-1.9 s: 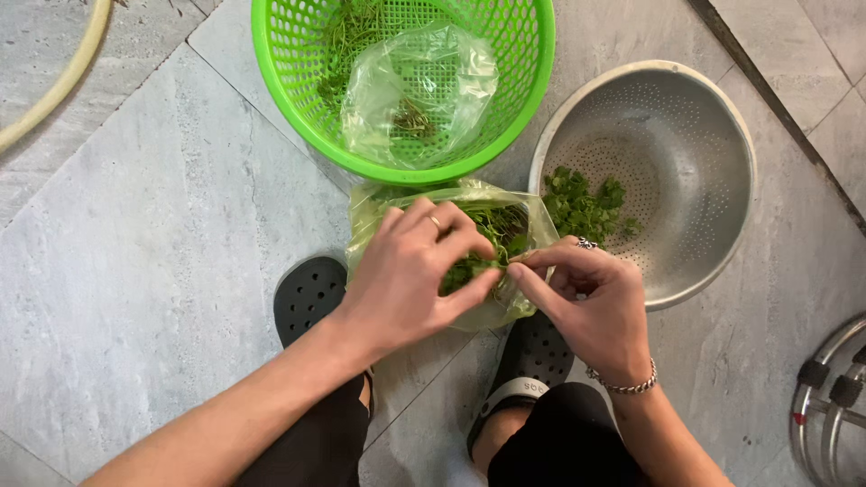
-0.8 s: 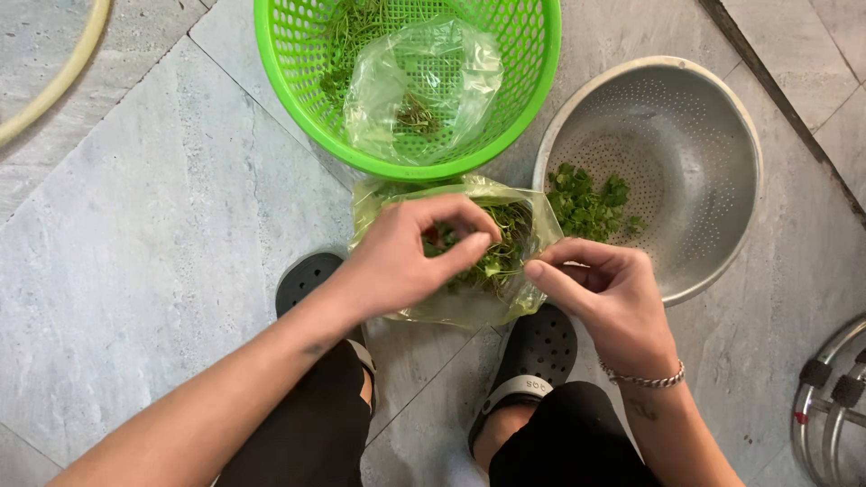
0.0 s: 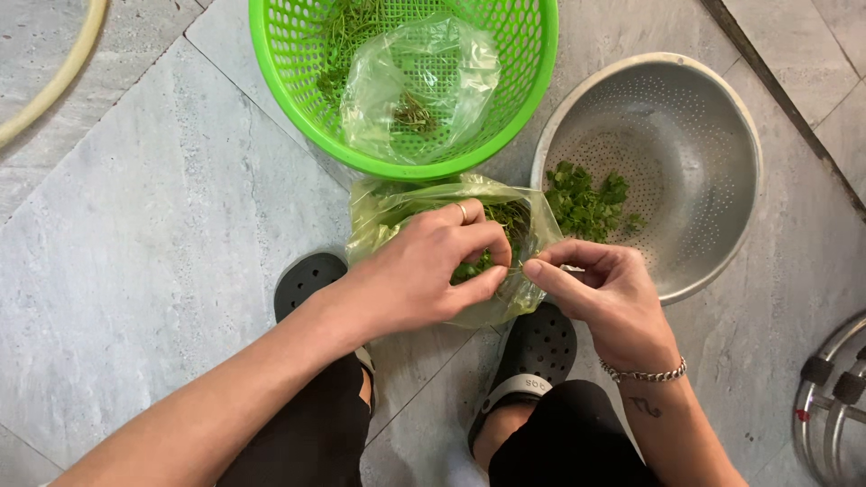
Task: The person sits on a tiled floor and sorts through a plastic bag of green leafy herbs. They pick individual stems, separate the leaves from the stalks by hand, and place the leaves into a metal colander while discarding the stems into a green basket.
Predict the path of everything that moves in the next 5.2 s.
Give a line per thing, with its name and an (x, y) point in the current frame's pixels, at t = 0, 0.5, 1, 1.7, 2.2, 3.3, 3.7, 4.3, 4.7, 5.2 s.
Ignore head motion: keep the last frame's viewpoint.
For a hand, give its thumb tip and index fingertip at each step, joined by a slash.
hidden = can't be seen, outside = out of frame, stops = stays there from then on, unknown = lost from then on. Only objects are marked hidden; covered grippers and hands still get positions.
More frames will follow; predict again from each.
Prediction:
green herb sprig: (517, 268) (517, 263) (546, 262) (682, 182) (620, 170) (577, 177) (645, 162) (631, 168) (575, 178) (544, 181)
left hand: (502, 275)/(495, 271) (493, 236)/(501, 240) (511, 259)/(516, 268) (652, 170)/(652, 168) (604, 158)/(614, 143) (576, 199)/(580, 201) (632, 196)/(628, 192) (618, 170)/(636, 112) (571, 182)/(583, 162) (533, 186)/(543, 175)
right hand: (531, 269)/(535, 269) (537, 262)/(538, 264) (570, 245)/(560, 254) (714, 210)/(689, 200) (636, 199)/(621, 199) (587, 190)/(573, 197) (673, 191)/(653, 175) (645, 184)/(636, 179) (574, 191)/(561, 193) (549, 196)/(537, 204)

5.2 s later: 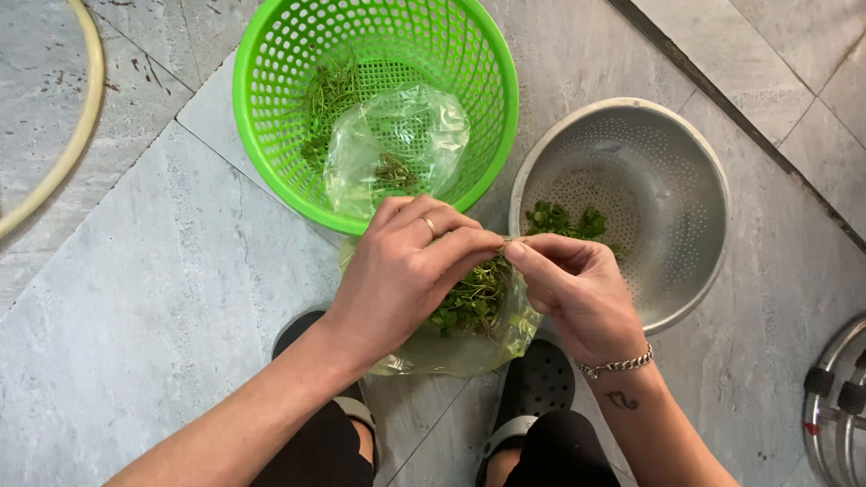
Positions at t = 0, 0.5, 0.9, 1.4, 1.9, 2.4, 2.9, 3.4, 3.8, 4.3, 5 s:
green herb sprig: (506, 241) (491, 240) (477, 216) hidden hidden hidden hidden hidden hidden hidden hidden
green herb sprig: hidden hidden hidden hidden hidden hidden hidden (490, 287) (512, 303) (503, 313) (507, 307)
left hand: (493, 252)/(501, 240) (485, 242)/(483, 232) (468, 215)/(465, 210) (360, 127)/(361, 125) (313, 65)/(314, 58) (388, 148)/(391, 161) (454, 313)/(445, 310) (430, 296)/(430, 293) (451, 266)/(455, 266) (480, 315)/(477, 311) (448, 269)/(459, 274)
right hand: (515, 250)/(506, 257) (504, 241)/(499, 246) (488, 217)/(485, 225) (429, 147)/(438, 146) (423, 153)/(439, 167) (487, 285)/(491, 276) (496, 277)/(492, 262) (507, 302)/(507, 294) (527, 318)/(526, 311) (520, 325)/(521, 326) (526, 324)/(525, 322)

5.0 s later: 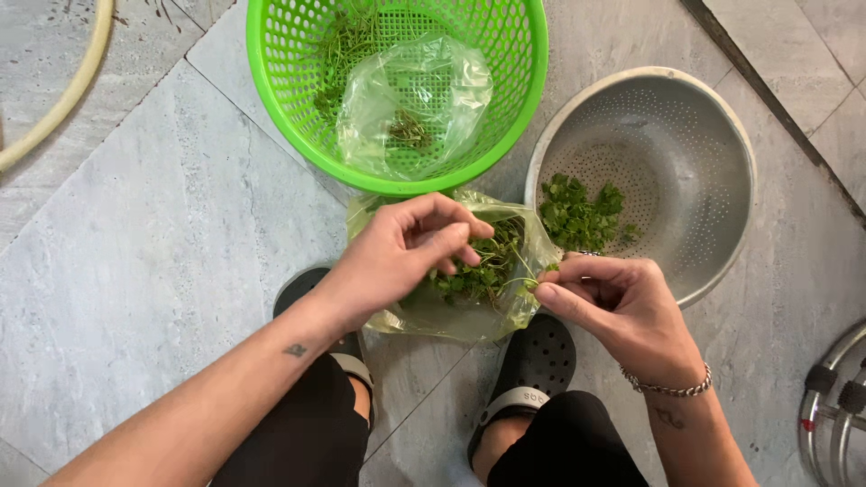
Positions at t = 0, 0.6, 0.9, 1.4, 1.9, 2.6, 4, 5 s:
green herb sprig: (524, 275) (524, 278) (539, 278) (682, 222) (535, 152) hidden hidden hidden
left hand: (467, 229)/(478, 236) (502, 265)/(502, 265) (519, 257)/(517, 260) (613, 167)/(608, 151) (491, 145)/(539, 135) (355, 8)/(354, 3) (424, 257)/(431, 234) (443, 218)/(462, 208)
right hand: (541, 294)/(539, 292) (541, 297)/(541, 302) (552, 295)/(546, 296) (697, 239)/(691, 240) (522, 166)/(515, 175) (398, 44)/(408, 40) (508, 262)/(509, 242) (513, 273)/(514, 273)

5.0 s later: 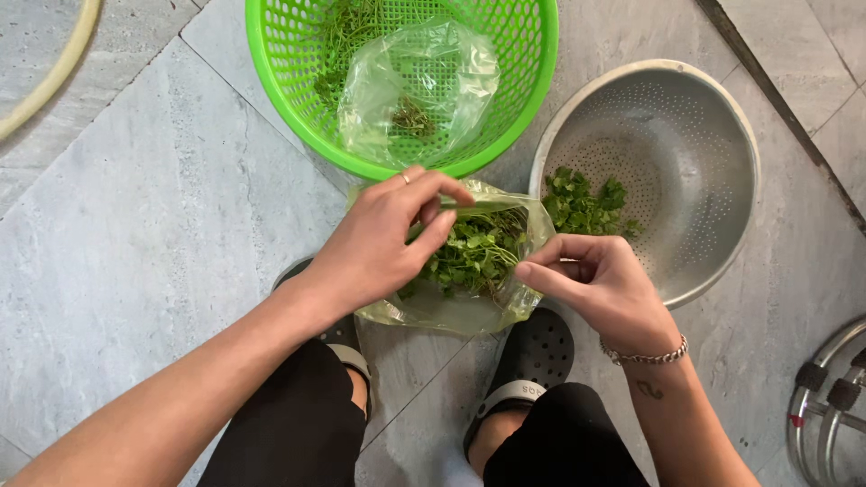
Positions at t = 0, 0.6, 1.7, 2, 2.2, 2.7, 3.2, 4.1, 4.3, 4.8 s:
green herb sprig: (498, 254) (505, 264) (501, 252) (515, 256) (517, 258) (588, 256) (641, 205) (435, 47) hidden hidden
left hand: (449, 213)/(468, 203) (496, 253)/(497, 235) (459, 207)/(471, 217) (499, 252)/(493, 249) (497, 256)/(493, 252) (551, 188)/(553, 200) (612, 157)/(624, 146) (430, 34)/(425, 46) outside outside/(327, 9)
right hand: (517, 270)/(518, 270) (513, 277)/(527, 292) (525, 276)/(534, 288) (534, 272)/(543, 286) (538, 273)/(544, 285) (608, 269)/(613, 275) (657, 222)/(654, 230) (444, 60)/(448, 55) (442, 56)/(444, 48) (462, 68)/(469, 66)

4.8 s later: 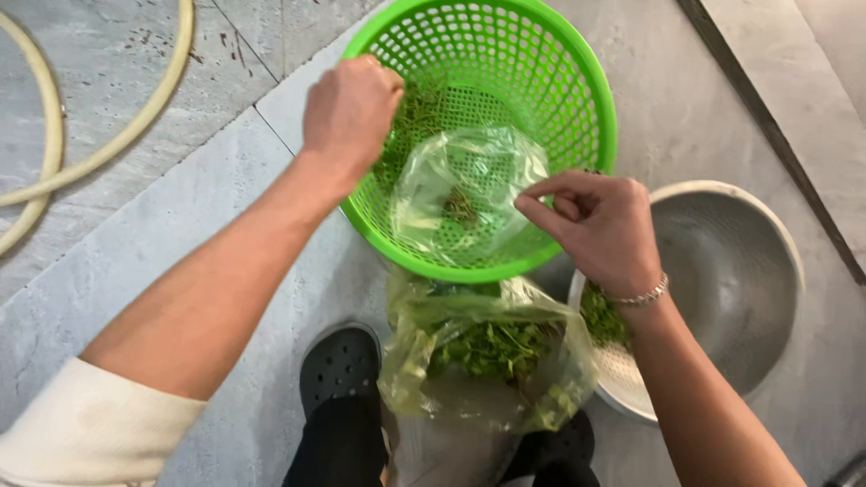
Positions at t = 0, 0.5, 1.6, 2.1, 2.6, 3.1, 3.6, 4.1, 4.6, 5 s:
green herb sprig: hidden hidden (527, 386) (549, 408) (558, 426) (552, 422) (558, 416) (580, 423) (627, 409) (729, 389)
left hand: (398, 87)/(393, 110) (464, 219)/(455, 231) (472, 363)/(466, 353) (495, 369)/(491, 363) (535, 425)/(525, 412) (521, 423)/(518, 414) (516, 375)/(520, 381) (560, 412)/(565, 397) (598, 344)/(598, 350) (668, 298)/(667, 288)
right hand: (519, 200)/(526, 199) (527, 325)/(537, 334) (552, 403)/(557, 392) (580, 428)/(583, 422) (583, 443)/(588, 432) (578, 442)/(584, 439) (583, 437)/(588, 435) (602, 447)/(600, 441) (650, 436)/(658, 437) (748, 427)/(755, 429)

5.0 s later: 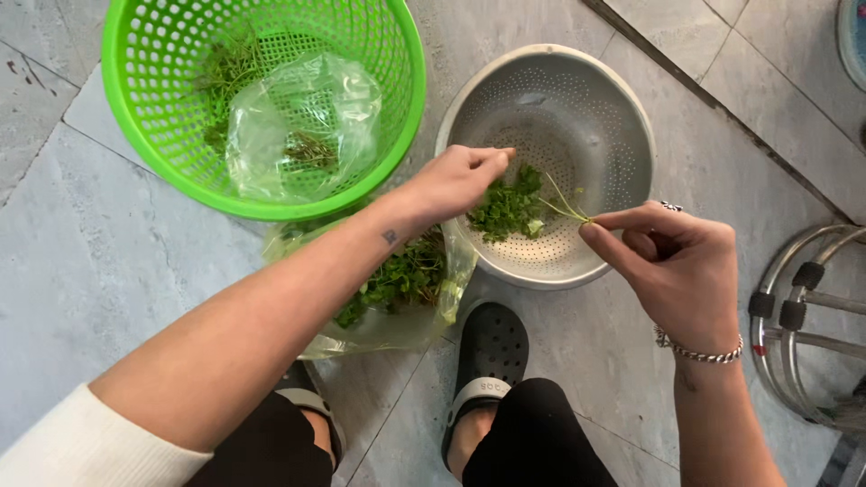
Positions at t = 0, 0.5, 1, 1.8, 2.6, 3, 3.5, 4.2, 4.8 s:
green herb sprig: (560, 206) (432, 167) (304, 93) hidden hidden hidden hidden hidden hidden
left hand: (507, 157)/(517, 155) (431, 180)/(439, 141) (290, 92)/(286, 96) (190, 37)/(195, 20) (304, 181)/(299, 176) (359, 267)/(365, 252) (363, 284)/(370, 265) (393, 298)/(394, 289) (384, 295)/(375, 294)
right hand: (584, 231)/(591, 231) (445, 176)/(455, 182) (324, 107)/(323, 93) (313, 113)/(311, 107) (438, 266)/(444, 249) (426, 252)/(433, 239) (443, 283)/(435, 271) (431, 271)/(435, 268) (416, 289)/(417, 266)

